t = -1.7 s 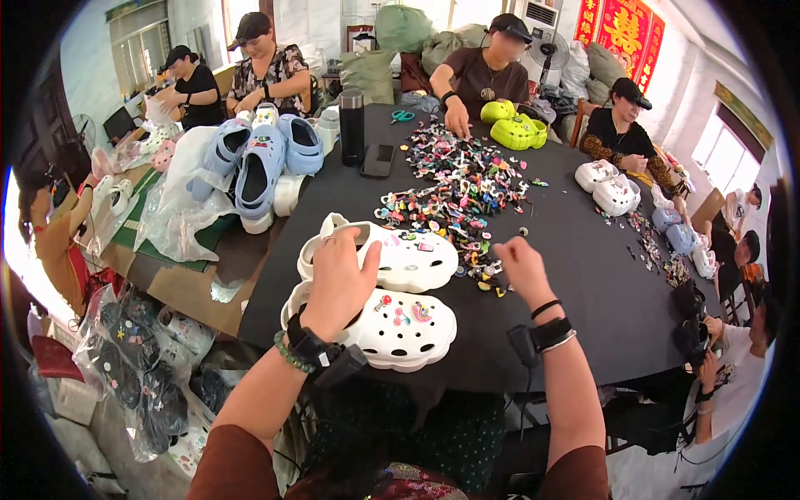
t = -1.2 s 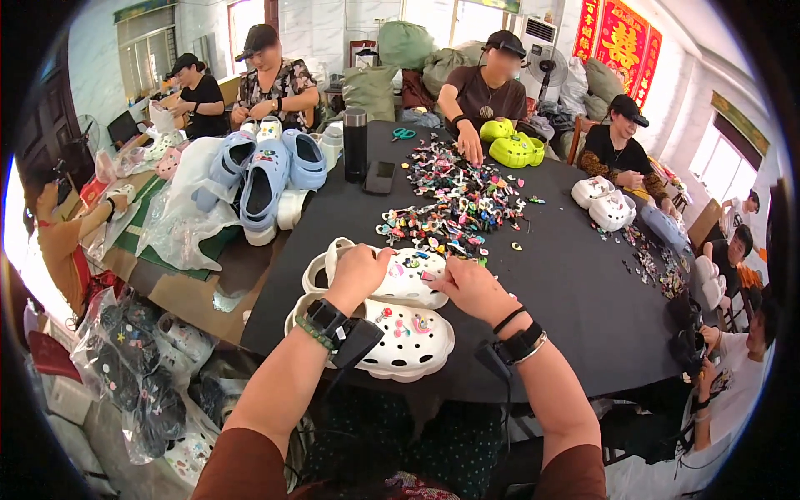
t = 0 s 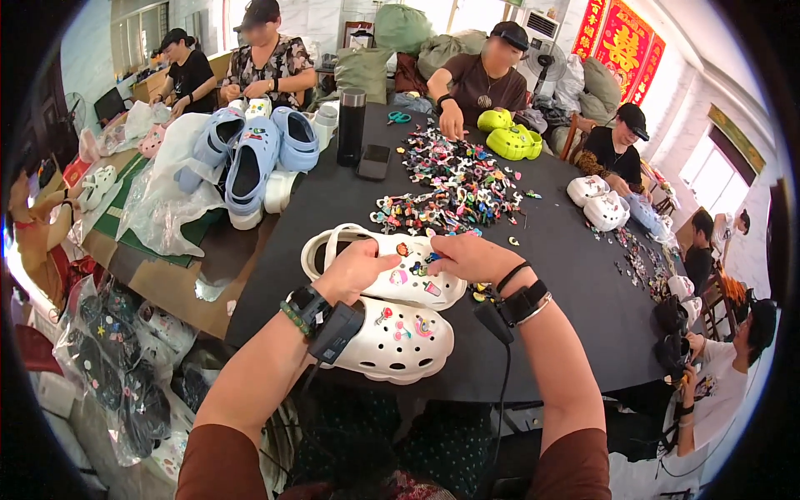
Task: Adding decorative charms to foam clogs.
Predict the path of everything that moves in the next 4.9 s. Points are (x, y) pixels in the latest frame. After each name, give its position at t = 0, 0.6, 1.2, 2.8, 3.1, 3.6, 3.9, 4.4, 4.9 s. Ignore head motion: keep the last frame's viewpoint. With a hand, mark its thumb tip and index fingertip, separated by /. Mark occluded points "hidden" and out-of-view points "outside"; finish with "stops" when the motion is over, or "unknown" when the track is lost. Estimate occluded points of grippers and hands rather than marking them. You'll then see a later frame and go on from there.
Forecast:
left hand: (400, 258)/(402, 257) (403, 260)/(404, 259) (406, 260)/(401, 262) (400, 249)/(407, 254) (402, 248)/(404, 251) (407, 247)/(408, 248) (406, 251)/(404, 251) (405, 246)/(387, 251) (379, 287)/(363, 268)
right hand: (429, 271)/(443, 260) (433, 255)/(445, 258) (489, 226)/(486, 247) (401, 280)/(401, 271) (404, 279)/(398, 269) (440, 226)/(435, 246) (491, 225)/(485, 245) (498, 320)/(507, 305) (490, 330)/(497, 321)

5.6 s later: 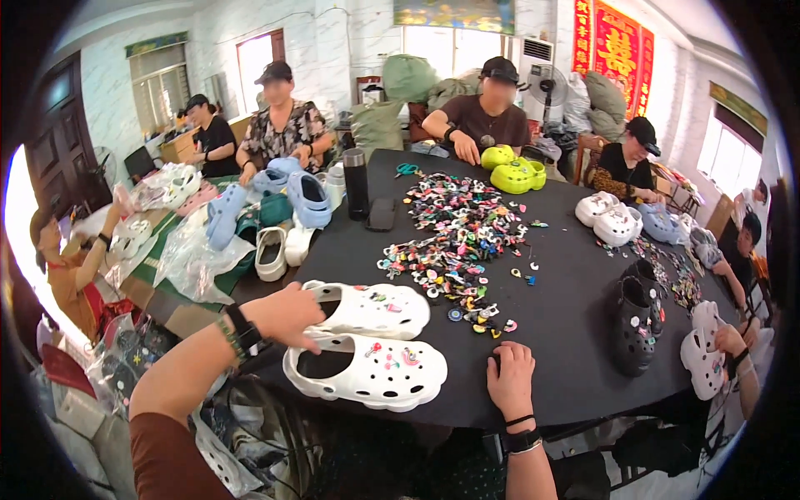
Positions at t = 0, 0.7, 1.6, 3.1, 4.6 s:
white foam clog: (365, 309) (296, 275) (273, 185) stops
white foam clog: (368, 371) (322, 324) (236, 200) stops
left hand: (317, 353)/(306, 327) (269, 327)/(249, 318) (265, 285)/(260, 271) (283, 325)/(273, 311) (268, 336)/(263, 323)
right hand: (492, 363)/(499, 354) (498, 367)/(503, 356) (501, 367)/(503, 358) (492, 351)/(495, 345) (630, 308)/(642, 293)

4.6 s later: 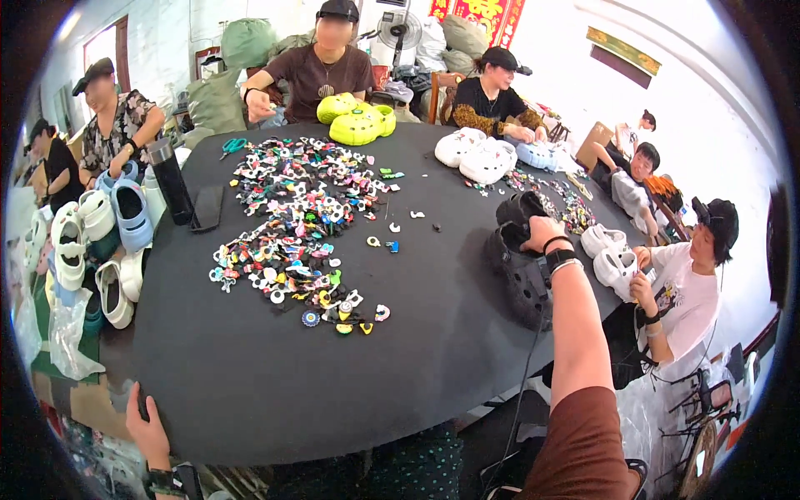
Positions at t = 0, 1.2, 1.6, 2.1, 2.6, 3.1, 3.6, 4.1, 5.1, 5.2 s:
black foam clog: (512, 244) (161, 367) (177, 360) (165, 371) (173, 347) (201, 306) (203, 308) (204, 305) (205, 311) (205, 311)
black foam clog: (530, 278) (207, 397) (225, 383) (227, 400) (231, 396) (232, 383) stops
left hand: (145, 400)/(134, 385) (166, 411)/(144, 385) (160, 408)/(150, 388) (146, 397)/(136, 374) (208, 378)/(181, 355) (204, 353)/(197, 327) (208, 348)/(201, 336) (208, 350)/(208, 340) stops
right hand: (522, 250)/(532, 232) (217, 408)/(179, 389) (234, 446)/(216, 422) (238, 466)/(223, 451) (279, 466)/(260, 444) (274, 462)/(262, 452) (265, 319)/(260, 278) (255, 301)/(251, 264) (239, 276)/(231, 271) (240, 274)/(232, 272)

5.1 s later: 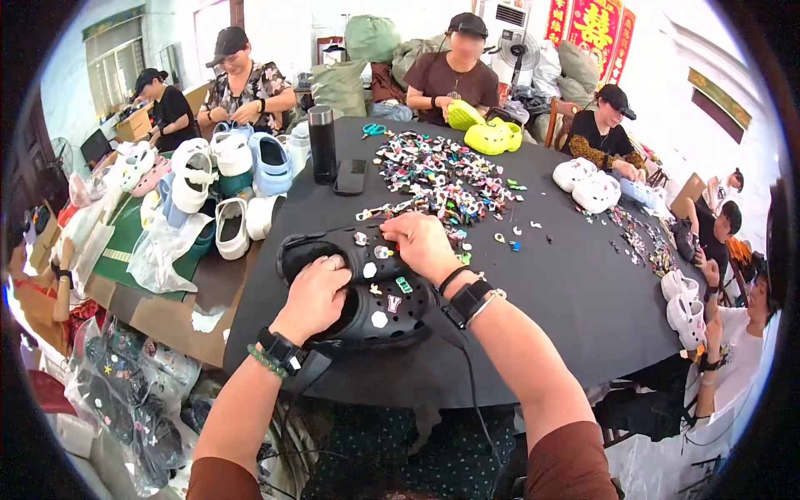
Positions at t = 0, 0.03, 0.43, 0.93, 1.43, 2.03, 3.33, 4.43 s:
left hand: (341, 291)/(344, 283) (342, 292)/(344, 283) (345, 289)/(343, 280) (344, 290)/(345, 276) (345, 290)/(352, 274) (360, 265)/(354, 272) (361, 259)/(342, 266) (362, 264)/(344, 266)
right hand: (390, 234)/(383, 227) (391, 232)/(384, 229) (387, 225)/(384, 225) (385, 236)/(384, 229) (393, 250)/(405, 233) (366, 273)/(369, 246) (368, 252)/(389, 255) (436, 274)/(443, 270)

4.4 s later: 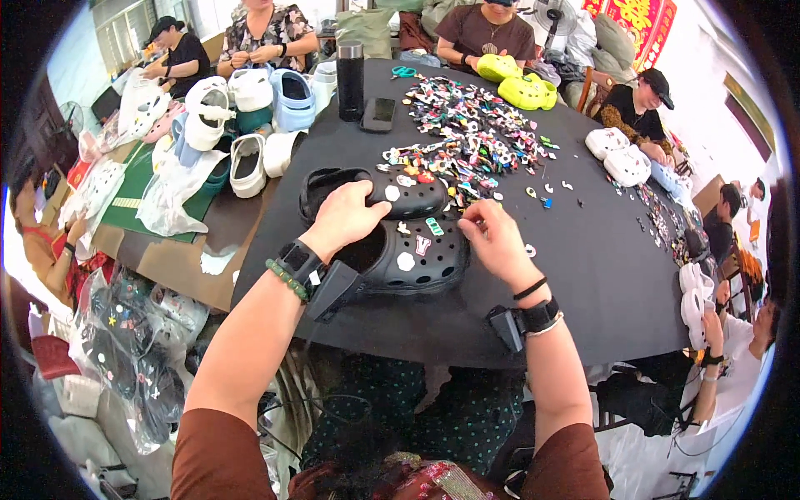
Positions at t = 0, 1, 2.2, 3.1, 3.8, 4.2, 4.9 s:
round blue charm: hidden (464, 237) (441, 258) (429, 264) (428, 262) (425, 257) (433, 272)
left hand: (385, 205)/(365, 207) (367, 214)/(350, 211) (369, 210)/(354, 206) (376, 212)/(357, 212) (376, 225)/(359, 224) (416, 248)/(412, 252) (414, 282)/(425, 262)
right hand: (464, 223)/(472, 219) (495, 236)/(499, 231) (446, 262)/(444, 252) (428, 264)/(455, 204) (428, 261)/(453, 199) (423, 260)/(442, 193) (432, 274)/(434, 196)

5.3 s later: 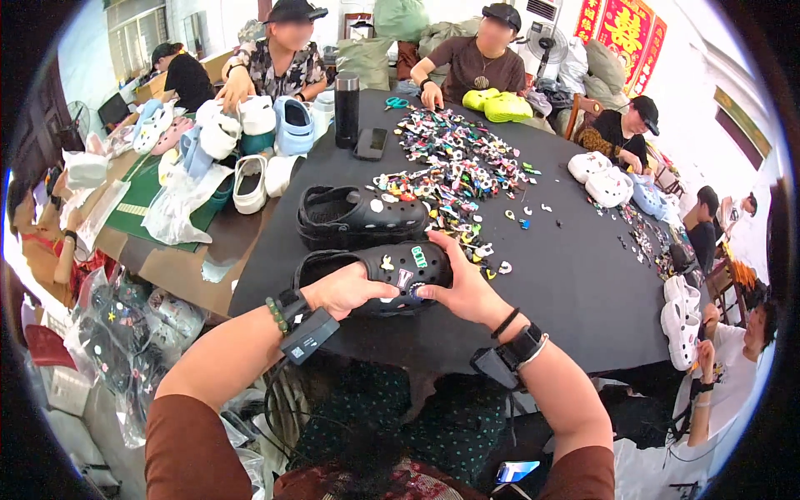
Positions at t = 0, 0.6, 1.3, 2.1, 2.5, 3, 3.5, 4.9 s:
left hand: (397, 297)/(410, 267) (398, 300)/(411, 270) (400, 308)/(413, 279) (407, 295)/(416, 271) (408, 292)/(416, 267) (409, 301)/(419, 274) (408, 302)/(419, 273) (396, 276)/(393, 269)
right hand: (421, 294)/(431, 230) (431, 298)/(425, 240) (425, 304)/(423, 249) (423, 299)/(429, 237) (429, 303)/(426, 242) (426, 301)/(432, 249) (422, 293)/(428, 247) (428, 286)/(435, 245)

